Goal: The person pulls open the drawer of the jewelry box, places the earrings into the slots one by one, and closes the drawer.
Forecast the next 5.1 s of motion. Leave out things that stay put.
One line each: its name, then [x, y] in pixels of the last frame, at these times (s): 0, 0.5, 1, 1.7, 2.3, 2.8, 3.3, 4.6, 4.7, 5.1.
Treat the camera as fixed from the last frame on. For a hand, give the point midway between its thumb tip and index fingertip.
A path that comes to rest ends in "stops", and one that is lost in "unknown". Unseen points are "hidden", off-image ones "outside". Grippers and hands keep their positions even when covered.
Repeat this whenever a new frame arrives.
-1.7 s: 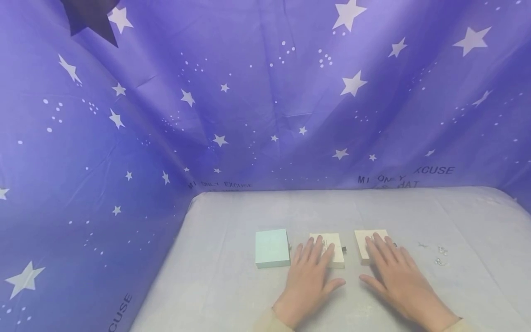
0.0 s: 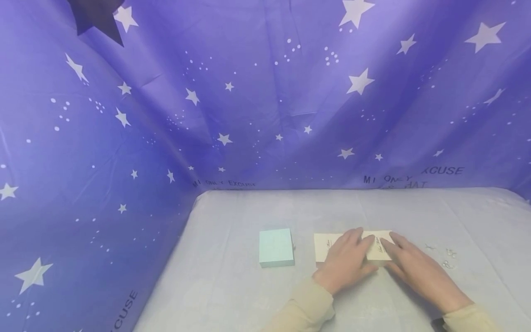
cream jewelry box with drawer: [378, 247] [379, 246] [379, 245] [380, 252] [382, 263] [381, 273] [382, 282] [361, 284] stops
left hand: [383, 252] [388, 250] [388, 250] [389, 258] [389, 266] [388, 275] [389, 286] [366, 287] stops
right hand: [390, 253] [391, 253] [391, 253] [392, 259] [394, 270] [394, 280] [395, 290] [373, 292] stops

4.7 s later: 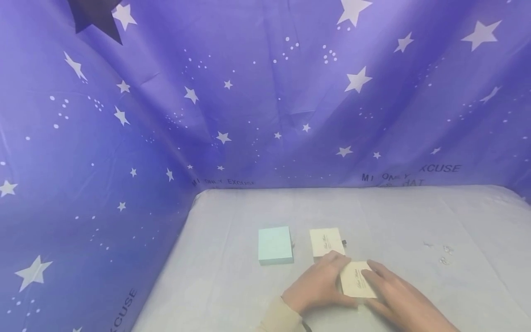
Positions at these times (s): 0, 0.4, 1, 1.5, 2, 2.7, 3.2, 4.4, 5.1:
cream jewelry box with drawer: [358, 280] [357, 281] [353, 282] [353, 282] [352, 282] [357, 282] [364, 282] [368, 282] [369, 282]
right hand: [370, 287] [372, 285] [383, 279] [376, 285] [379, 287] [389, 287] [401, 284] [417, 278] [440, 259]

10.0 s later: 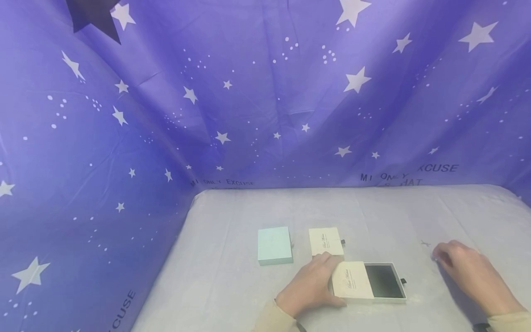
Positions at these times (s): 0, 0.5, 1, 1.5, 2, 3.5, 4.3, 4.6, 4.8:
small silver earring: [435, 258] [435, 255] [429, 256] [415, 258] [404, 265] [385, 275] [381, 279] hidden hidden
right hand: [446, 258] [444, 256] [437, 257] [425, 261] [413, 268] [393, 279] [387, 282] stops

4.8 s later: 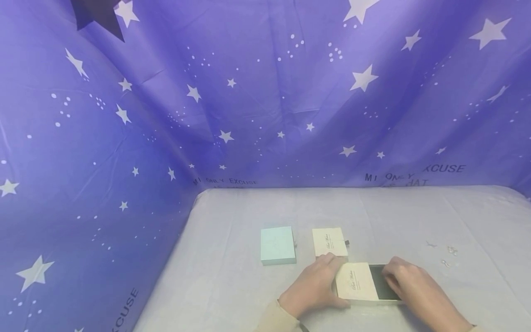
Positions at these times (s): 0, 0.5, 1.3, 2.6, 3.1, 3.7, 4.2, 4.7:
small silver earring: [443, 262] [443, 262] hidden hidden hidden [428, 265] [417, 266] [404, 272]
right hand: [392, 280] [394, 275] [431, 260] [448, 264] [452, 266] [439, 264] [429, 270] [412, 276]

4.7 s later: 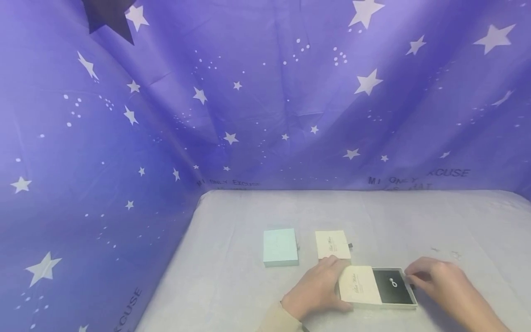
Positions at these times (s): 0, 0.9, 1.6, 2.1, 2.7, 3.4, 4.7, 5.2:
small silver earring: [407, 276] [389, 281] [383, 283] stops
right hand: [416, 279] [398, 286] [392, 288] [395, 294] [389, 288] [417, 274] [419, 288] [414, 288]

